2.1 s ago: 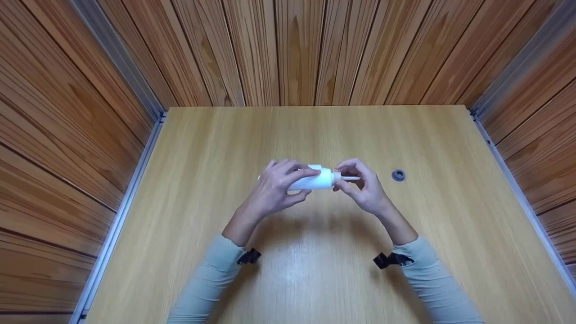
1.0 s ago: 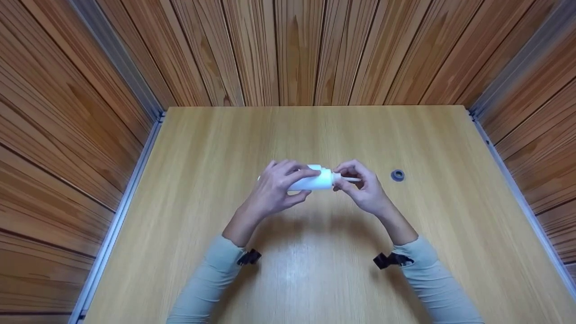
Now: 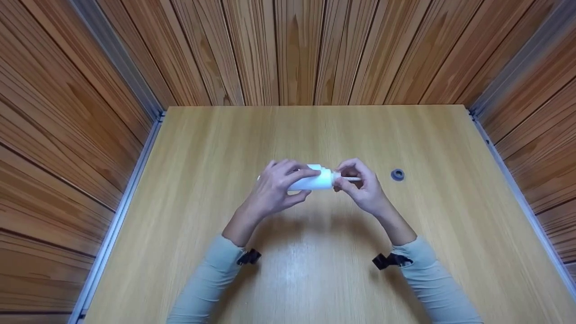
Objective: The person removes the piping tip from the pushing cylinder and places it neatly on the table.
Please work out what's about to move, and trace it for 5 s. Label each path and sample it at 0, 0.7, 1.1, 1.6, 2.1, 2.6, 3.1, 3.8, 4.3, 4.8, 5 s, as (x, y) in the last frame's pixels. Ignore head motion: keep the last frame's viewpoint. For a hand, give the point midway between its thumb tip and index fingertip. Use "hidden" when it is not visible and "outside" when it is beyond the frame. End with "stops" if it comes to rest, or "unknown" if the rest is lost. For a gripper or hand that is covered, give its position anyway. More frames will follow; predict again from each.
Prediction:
pale pink screw ring: (337, 179) (337, 179) (336, 178) (337, 179) (337, 178) (337, 178) (340, 178) (344, 178) (350, 178) (356, 176) (356, 176)
right hand: (341, 177) (341, 177) (341, 180) (340, 179) (341, 176) (340, 179) (343, 181) (351, 181) (358, 180) (363, 179) (364, 180)

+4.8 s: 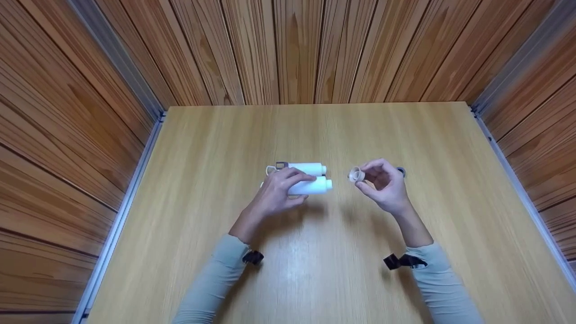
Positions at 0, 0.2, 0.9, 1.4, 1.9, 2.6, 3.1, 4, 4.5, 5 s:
pale pink screw ring: (356, 175) (357, 175) (356, 176) (355, 177) (355, 178) (353, 178) (349, 180) (342, 180) (335, 181) (330, 182)
left hand: (315, 188) (315, 189) (314, 194) (315, 196) (315, 198) (316, 197) (315, 193) (320, 180) (326, 182) (328, 181)
right hand: (363, 178) (365, 178) (365, 179) (363, 180) (364, 181) (361, 181) (355, 182) (348, 181) (340, 183) (335, 183)

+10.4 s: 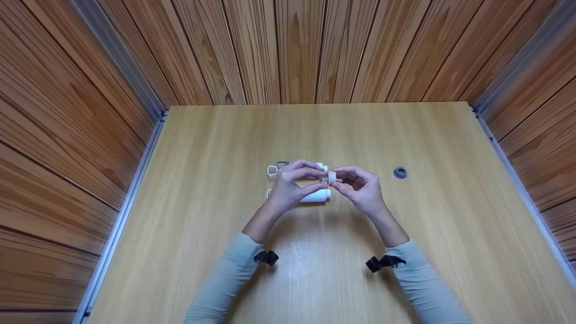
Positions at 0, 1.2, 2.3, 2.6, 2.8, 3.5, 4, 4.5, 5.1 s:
pale pink screw ring: (332, 177) (346, 175) (383, 175) (395, 175) (404, 174) (411, 179) (407, 184) (406, 188) (406, 191)
long pale pink piping tip: (337, 180) (331, 178) (361, 180) (370, 178) (379, 178) (384, 188) (378, 192) (373, 201) (372, 199)
left hand: (330, 181) (328, 181) (357, 182) (367, 180) (376, 181) (383, 189) (377, 194) (374, 199) (371, 199)
right hand: (339, 179) (352, 177) (389, 177) (402, 177) (411, 177) (416, 181) (413, 186) stops

